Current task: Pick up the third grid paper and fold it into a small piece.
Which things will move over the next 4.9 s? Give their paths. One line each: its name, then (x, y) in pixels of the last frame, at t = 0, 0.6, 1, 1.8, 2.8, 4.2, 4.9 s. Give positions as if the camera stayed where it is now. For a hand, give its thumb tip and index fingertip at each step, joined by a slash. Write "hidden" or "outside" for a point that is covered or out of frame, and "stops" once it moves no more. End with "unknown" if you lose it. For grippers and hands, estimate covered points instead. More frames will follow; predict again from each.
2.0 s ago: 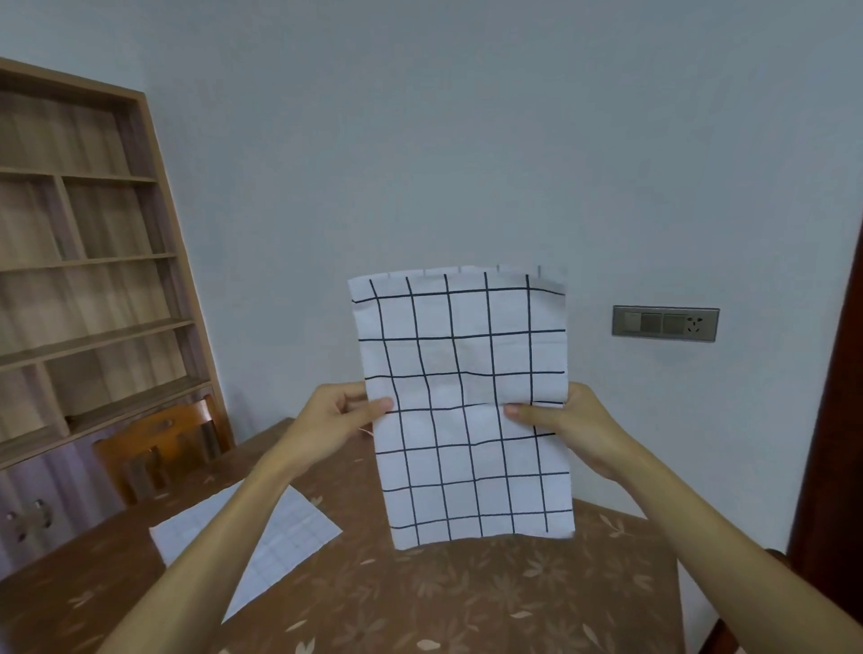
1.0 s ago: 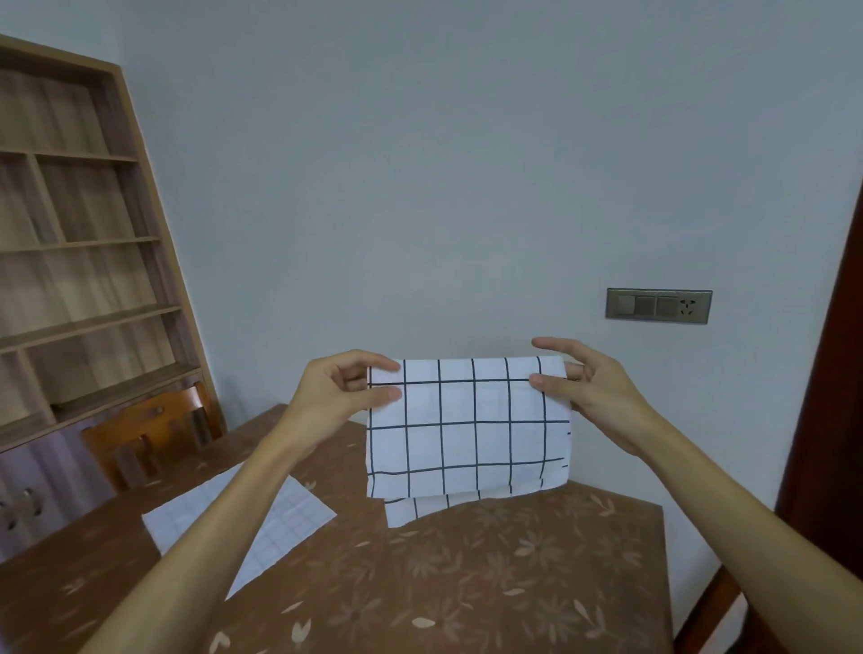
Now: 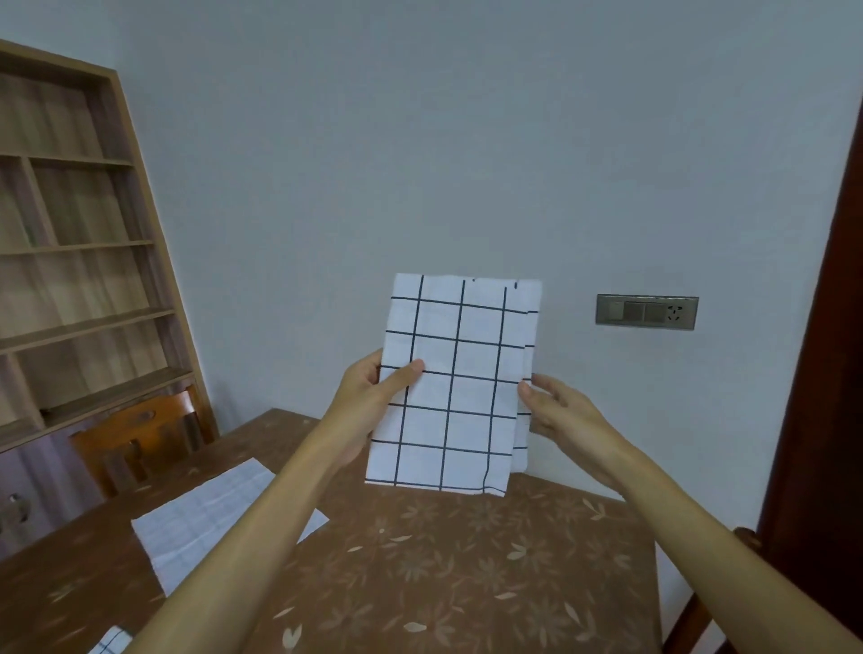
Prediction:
white grid-patterned paper: (453, 384) (483, 417) (468, 413) (486, 436) (489, 467) (590, 649) (606, 618)
left hand: (418, 364)/(423, 356) (441, 380)/(438, 353) (425, 378)/(418, 361) (409, 406)/(427, 382) (435, 425)/(438, 411) outside/(575, 647) (609, 645)/(586, 602)
right hand: (517, 384)/(520, 375) (504, 376)/(502, 358) (511, 400)/(502, 375) (530, 385)/(517, 363) (518, 426)/(512, 411) (588, 640)/(581, 623) (601, 612)/(595, 599)

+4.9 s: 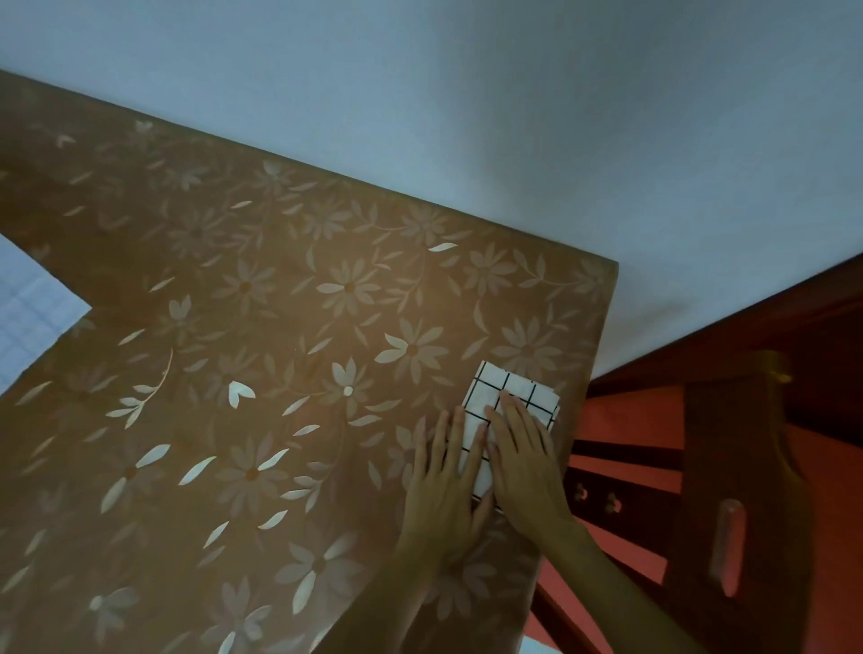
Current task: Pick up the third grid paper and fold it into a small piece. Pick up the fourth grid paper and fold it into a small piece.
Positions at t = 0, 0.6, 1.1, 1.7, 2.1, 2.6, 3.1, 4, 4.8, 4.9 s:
white grid-patterned paper: (502, 429) (483, 440) stops
white grid-patterned paper: (27, 310) (27, 310) (27, 310) (27, 310) (27, 310) (27, 310) (27, 310) (10, 322) outside outside
left hand: (494, 481)/(477, 423) (346, 571)/(334, 506) unknown
right hand: (494, 440)/(492, 410) (422, 533)/(417, 507) unknown

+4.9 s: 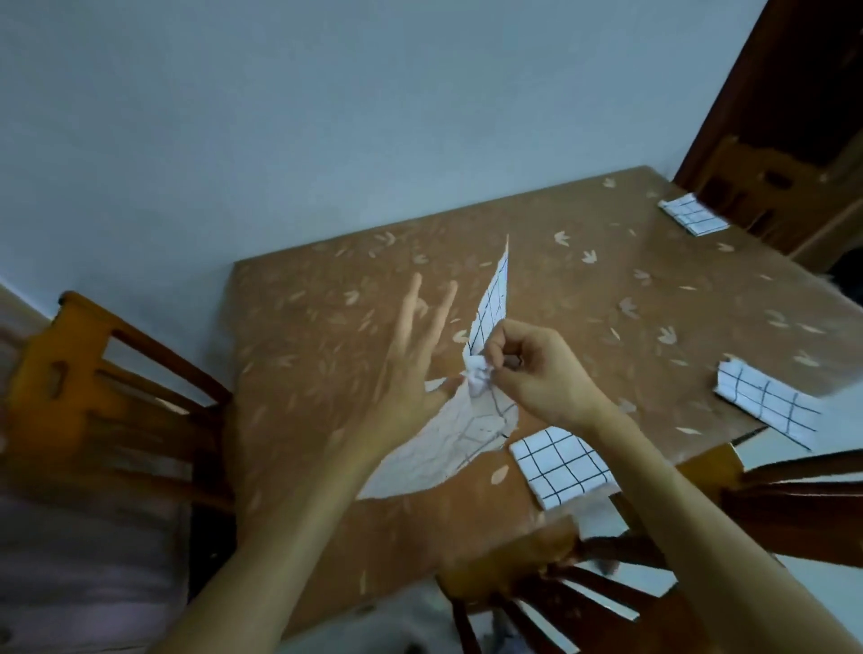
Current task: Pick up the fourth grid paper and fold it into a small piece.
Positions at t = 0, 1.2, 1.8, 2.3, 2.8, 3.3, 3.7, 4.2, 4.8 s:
white grid-patterned paper: (469, 391) (495, 207) (465, 270) (382, 228) (342, 187) (284, 207) (245, 184) (265, 194) (295, 233)
left hand: (465, 374)/(451, 287) outside (325, 258)/(297, 165) (60, 30)/(107, 8) (42, 104)/(45, 64) outside outside outside (124, 105)/(123, 111)
right hand: (502, 375)/(499, 371) outside (634, 162)/(647, 133) (563, 88)/(554, 50) (450, 11)/outside (398, 57)/(342, 68) (279, 20)/outside (212, 35)/outside (217, 130)/(262, 22)

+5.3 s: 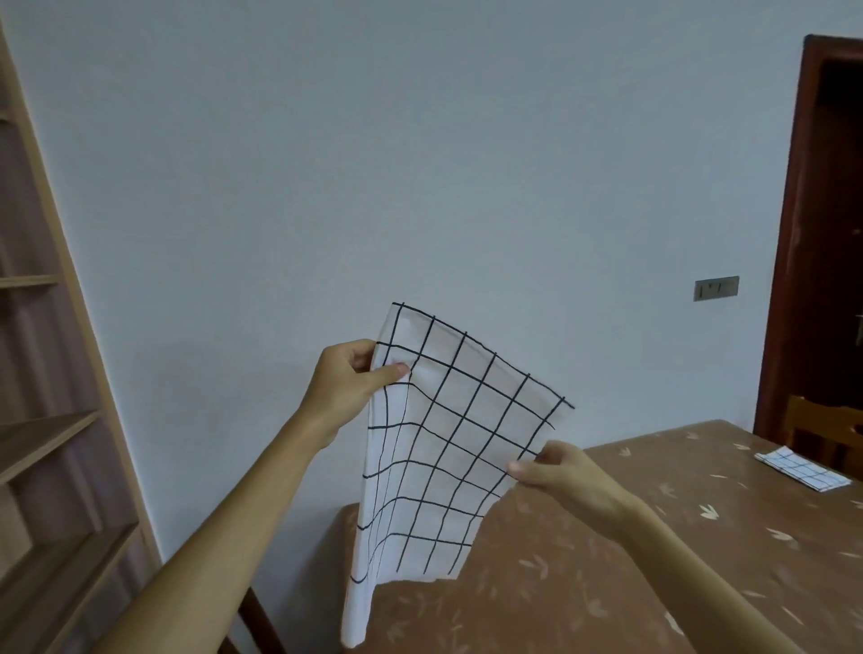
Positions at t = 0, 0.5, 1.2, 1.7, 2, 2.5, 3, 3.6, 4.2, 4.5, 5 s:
white grid-patterned paper: (445, 452) (478, 470) (479, 454) (453, 463) (442, 455) (446, 448) (446, 436) (465, 472) (473, 480) (483, 486) (479, 447)
left hand: (404, 368)/(402, 360) (405, 445)/(410, 405) (385, 400)/(397, 393) (355, 384)/(366, 379) (351, 382)/(359, 377) (344, 387)/(360, 386) (352, 375)/(360, 366) (474, 421)/(471, 419) (464, 413)/(465, 408) (464, 405)/(472, 412) (443, 387)/(442, 374)
right hand: (501, 464)/(526, 477) (514, 414)/(515, 421) (544, 410)/(531, 388) (545, 396)/(520, 359) (532, 406)/(512, 397) (549, 387)/(525, 398) (525, 409)/(519, 358) (473, 381)/(457, 347) (451, 366)/(433, 347) (442, 378)/(420, 361) (470, 385)/(515, 327)

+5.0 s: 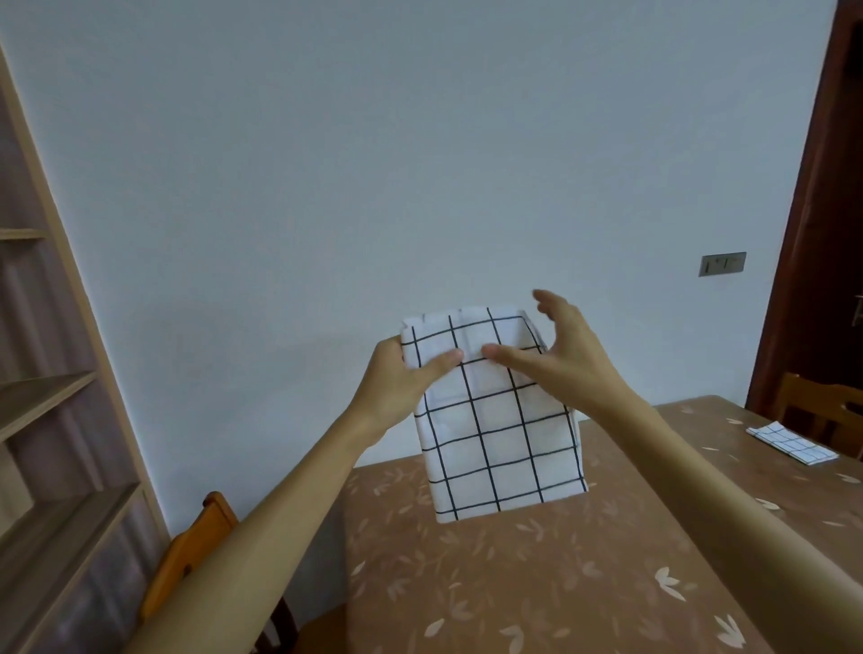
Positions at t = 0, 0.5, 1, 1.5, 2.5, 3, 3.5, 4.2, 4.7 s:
white grid-patterned paper: (494, 411) (475, 385) (489, 429) (447, 462) outside outside (389, 590) (387, 581) (386, 581)
left hand: (458, 350)/(457, 337) (440, 387)/(436, 371) (396, 391)/(423, 398) (407, 416)/(402, 386) outside/(383, 632) outside (390, 637)/(378, 600) (385, 579)/(378, 559) (392, 604)/(372, 577)
right hand: (487, 349)/(533, 291) (510, 381)/(505, 373) (542, 391)/(524, 399) (493, 446)/(488, 421) outside unknown

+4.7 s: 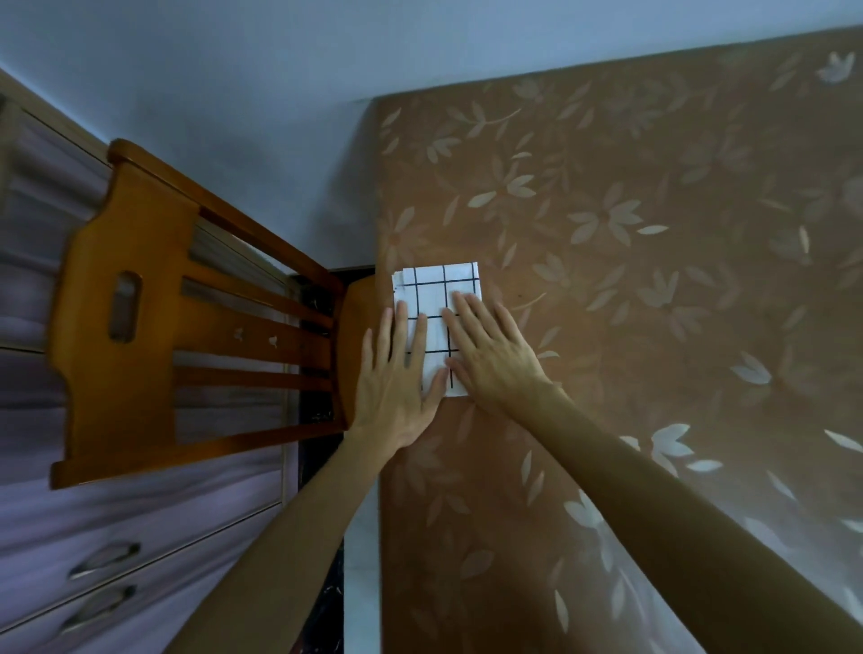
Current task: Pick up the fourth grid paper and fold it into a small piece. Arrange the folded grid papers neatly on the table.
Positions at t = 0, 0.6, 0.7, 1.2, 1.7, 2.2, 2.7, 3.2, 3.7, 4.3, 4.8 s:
left hand: (443, 364)/(416, 315) (451, 455)/(439, 407) (461, 479)/(447, 438) (589, 637)/(583, 573) outside outside outside outside outside unknown
right hand: (451, 355)/(456, 311) (555, 481)/(555, 427) (577, 512)/(585, 454) outside outside outside outside outside outside unknown

